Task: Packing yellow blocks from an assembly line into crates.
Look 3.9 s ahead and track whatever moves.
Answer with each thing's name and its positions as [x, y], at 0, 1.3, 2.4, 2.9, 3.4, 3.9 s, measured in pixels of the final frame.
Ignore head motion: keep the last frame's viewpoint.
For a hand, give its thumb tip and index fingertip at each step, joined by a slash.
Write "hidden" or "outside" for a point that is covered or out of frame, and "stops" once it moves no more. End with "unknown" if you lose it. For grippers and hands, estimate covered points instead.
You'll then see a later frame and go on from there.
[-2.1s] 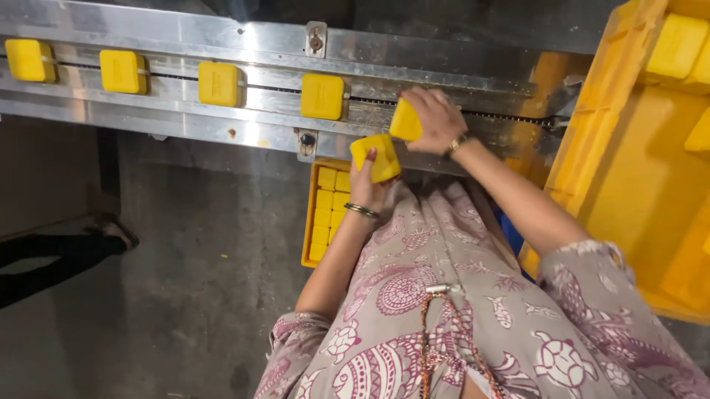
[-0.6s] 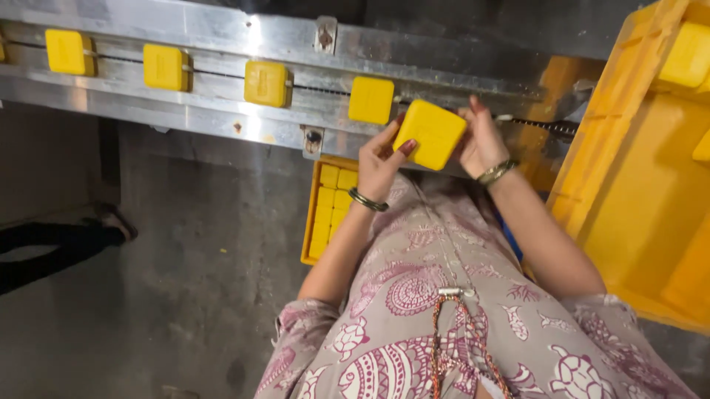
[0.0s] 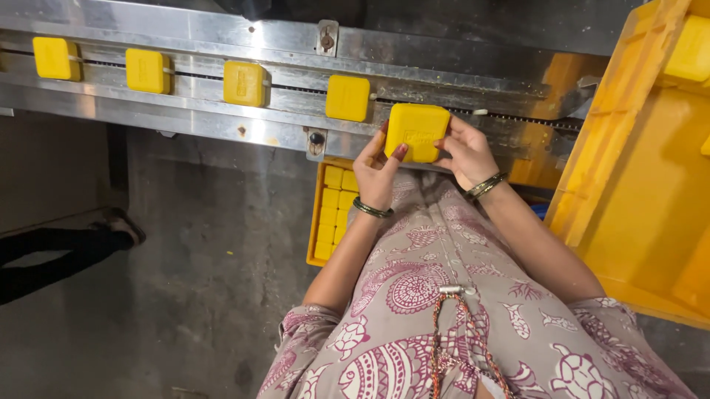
yellow square block: [417, 133] [363, 127] [308, 92] stops
yellow square block: hidden hidden outside [709, 109] outside [515, 147]
yellow square block: hidden hidden [697, 115] [676, 110] outside [570, 130]
left hand: [404, 147]/[389, 121] [375, 138]/[342, 112] [458, 129]/[456, 97] [479, 155]/[485, 122] [450, 145]/[452, 121] [482, 124]/[523, 112]
right hand: [441, 138]/[433, 116] [437, 130]/[426, 122] [690, 124]/outside [665, 119]/outside [692, 149]/[692, 146] [503, 186]/[556, 112]

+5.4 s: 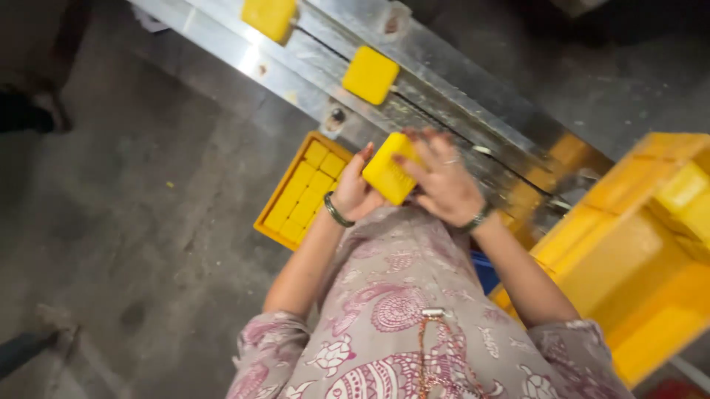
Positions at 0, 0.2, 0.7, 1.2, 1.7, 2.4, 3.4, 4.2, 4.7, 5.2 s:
yellow square block: [394, 168] [440, 167] [625, 141] stops
yellow square block: [692, 164] [692, 164] [692, 164] [692, 164] outside outside [450, 161] [493, 76] stops
yellow square block: hidden hidden hidden hidden hidden [625, 198] [384, 181] [420, 172] [437, 146] [451, 121]
left hand: [367, 146]/[401, 139] [375, 146]/[407, 146] [249, 121]/[343, 70] [540, 262]/[560, 200] [533, 267]/[556, 215] [531, 189]/[529, 150] [379, 158]/[398, 168] [400, 149]/[416, 160] [426, 147]/[441, 131] [405, 158]/[409, 152]
right hand: [418, 189]/[403, 147] [426, 188]/[431, 138] [526, 143]/[528, 142] [625, 180]/[617, 178] [661, 164]/[646, 150] [682, 229]/[688, 195] [419, 189]/[415, 141] [409, 203]/[417, 148] [424, 175]/[470, 121] [456, 141]/[463, 120]

